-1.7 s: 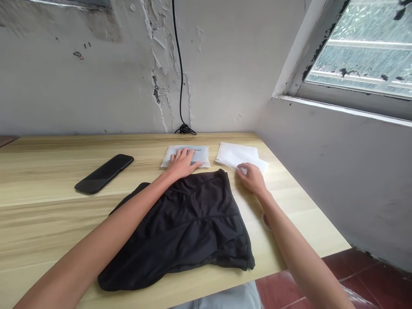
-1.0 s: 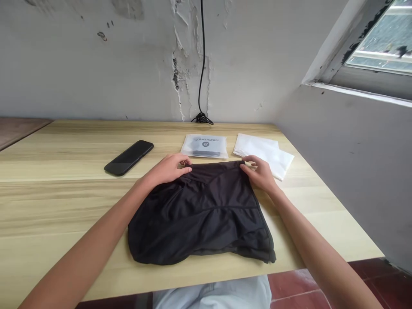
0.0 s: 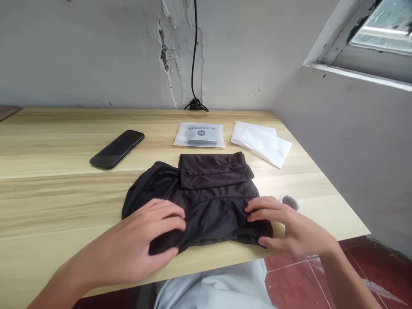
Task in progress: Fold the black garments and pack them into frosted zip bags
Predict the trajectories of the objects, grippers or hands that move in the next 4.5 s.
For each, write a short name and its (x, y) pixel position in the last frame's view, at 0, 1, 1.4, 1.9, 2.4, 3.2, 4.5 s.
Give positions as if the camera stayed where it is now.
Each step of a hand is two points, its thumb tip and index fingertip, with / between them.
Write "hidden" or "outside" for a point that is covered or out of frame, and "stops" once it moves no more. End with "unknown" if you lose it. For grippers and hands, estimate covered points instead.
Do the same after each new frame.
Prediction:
black fabric garment: (200, 209) (197, 192) (194, 192) (191, 191) (223, 186) (198, 175) (207, 182)
frosted zip bag: (264, 147) (264, 147) (264, 147) (264, 147) (264, 147) (264, 147) (248, 143)
left hand: (173, 237)/(184, 229) (207, 197)/(211, 176) (164, 195)/(157, 175) (154, 177)/(152, 174) (226, 195)/(226, 186) (198, 175)/(192, 167) (213, 175)/(201, 171)
right hand: (259, 232)/(248, 219) (215, 190)/(208, 169) (215, 193)/(207, 175) (217, 193)/(210, 177) (246, 163)/(235, 159) (249, 157)/(243, 156) (247, 151)/(242, 150)

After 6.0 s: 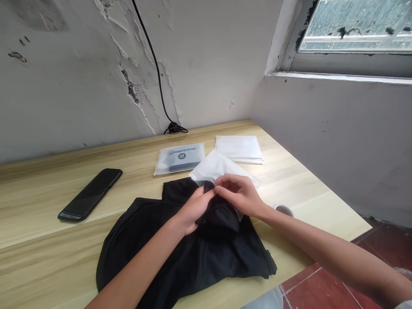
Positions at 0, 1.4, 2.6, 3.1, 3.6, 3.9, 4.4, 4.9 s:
black fabric garment: (220, 210) (213, 190) hidden hidden hidden hidden hidden hidden
frosted zip bag: (219, 173) (212, 188) (220, 229) (228, 198) (219, 200) (224, 203) (196, 162) (177, 155)
left hand: (221, 188)/(221, 189) (223, 184)/(228, 173) (220, 187)/(215, 200) (217, 189)/(215, 173) (247, 219)/(237, 190) (227, 193)/(221, 178) (189, 159)/(186, 157) (182, 167)/(184, 168)
right hand: (215, 190)/(213, 190) (222, 197)/(215, 189) (229, 176)/(234, 181) (235, 163)/(235, 162) (225, 186)/(217, 174) (230, 181)/(222, 167) (247, 158)/(239, 158) (233, 172)/(231, 175)

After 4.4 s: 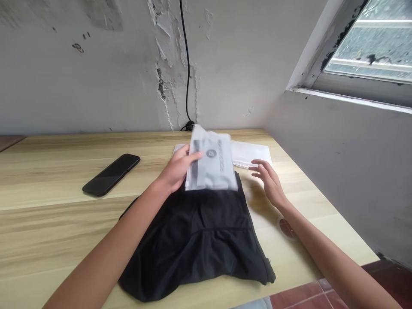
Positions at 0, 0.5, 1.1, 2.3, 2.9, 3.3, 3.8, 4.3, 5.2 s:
black fabric garment: (196, 236) (196, 236) (198, 231) (197, 228) (197, 229) (198, 232) (203, 237) (201, 236) (189, 228)
frosted zip bag: (211, 160) (195, 151) stops
left hand: (206, 156)/(203, 154) (196, 163)/(198, 164) (194, 178)/(191, 178) (184, 181)/(185, 180) (186, 183)/(186, 182) (188, 183)/(189, 182) (191, 236)/(196, 231) (166, 279)/(164, 284) (151, 214)/(131, 221)
right hand: (259, 165)/(251, 164) (244, 176)/(240, 179) (233, 186)/(231, 170) (241, 178)/(240, 176) (245, 184)/(246, 184) (244, 182)/(245, 179) (257, 230)/(246, 222) (274, 257)/(266, 247) (225, 221)/(215, 199)

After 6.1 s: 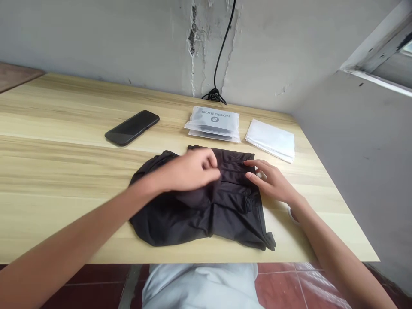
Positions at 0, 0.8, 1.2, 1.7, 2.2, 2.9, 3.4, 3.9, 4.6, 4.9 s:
black fabric garment: (216, 182) (214, 181) (211, 182) (212, 181) (201, 170) (218, 185) (210, 175) (212, 176) (214, 180) (225, 185)
frosted zip bag: (271, 139) (271, 139) (271, 139) (271, 139) (271, 139) (271, 139) (271, 139) (264, 142) (279, 155) (285, 145)
left hand: (214, 173)/(209, 169) (195, 177)/(189, 159) (188, 174)/(177, 170) (191, 174)/(179, 168) (171, 156)/(172, 144) (237, 198)/(230, 166) (207, 159)/(196, 162) (208, 172)/(195, 170) (218, 179)/(216, 170) (218, 198)/(224, 175)
right hand: (247, 174)/(242, 165) (247, 178)/(240, 166) (248, 179)/(240, 167) (248, 180)/(240, 167) (247, 184)/(239, 171) (253, 173)/(246, 164) (263, 158)/(260, 158) (259, 161)/(259, 154) (293, 149)/(290, 157) (308, 147)/(308, 152)

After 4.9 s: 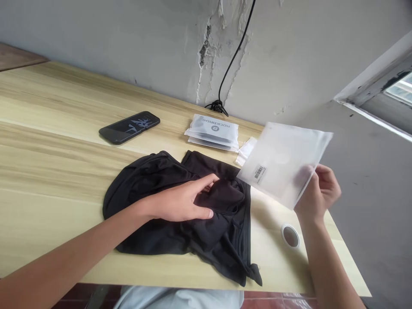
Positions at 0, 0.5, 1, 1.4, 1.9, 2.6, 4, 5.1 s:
black fabric garment: (222, 199) (220, 198) (239, 209) (227, 201) (227, 202) (217, 184) (223, 190) hidden
frosted zip bag: (285, 163) (281, 163) (234, 171) (243, 174) (248, 190) (224, 171) (230, 190) (206, 223)
left hand: (213, 212)/(221, 187) (215, 206)/(215, 189) (233, 206)/(229, 199) (221, 197)/(221, 197) (224, 215)/(226, 226) (223, 177)/(221, 172) (216, 171)/(217, 170) (216, 168)/(214, 170)
right hand: (308, 169)/(308, 173) (288, 185)/(287, 181) (254, 194)/(244, 189) (252, 191)/(246, 186) (232, 207)/(220, 197) (252, 179)/(250, 172) (233, 184)/(234, 179) (217, 173)/(217, 176)

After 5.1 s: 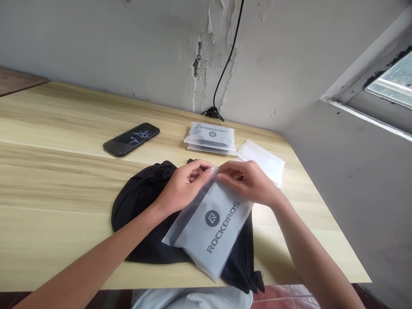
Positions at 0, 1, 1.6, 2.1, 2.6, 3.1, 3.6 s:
black fabric garment: (164, 223) (164, 223) (164, 223) (164, 223) (164, 223) (199, 220) (208, 208)
frosted zip bag: (211, 223) (231, 190) (225, 198) (231, 140) (218, 132) stops
left hand: (216, 172)/(215, 174) (206, 183)/(204, 189) (225, 193)/(219, 174) (225, 139)/(222, 133) (223, 136)/(219, 148) (207, 167)/(203, 166) (201, 162)/(198, 161)
right hand: (217, 177)/(217, 180) (232, 167)/(236, 154) (219, 183)/(220, 166) (261, 159)/(259, 154) (251, 169)/(247, 169) (246, 175)/(244, 170) (247, 172)/(245, 163)

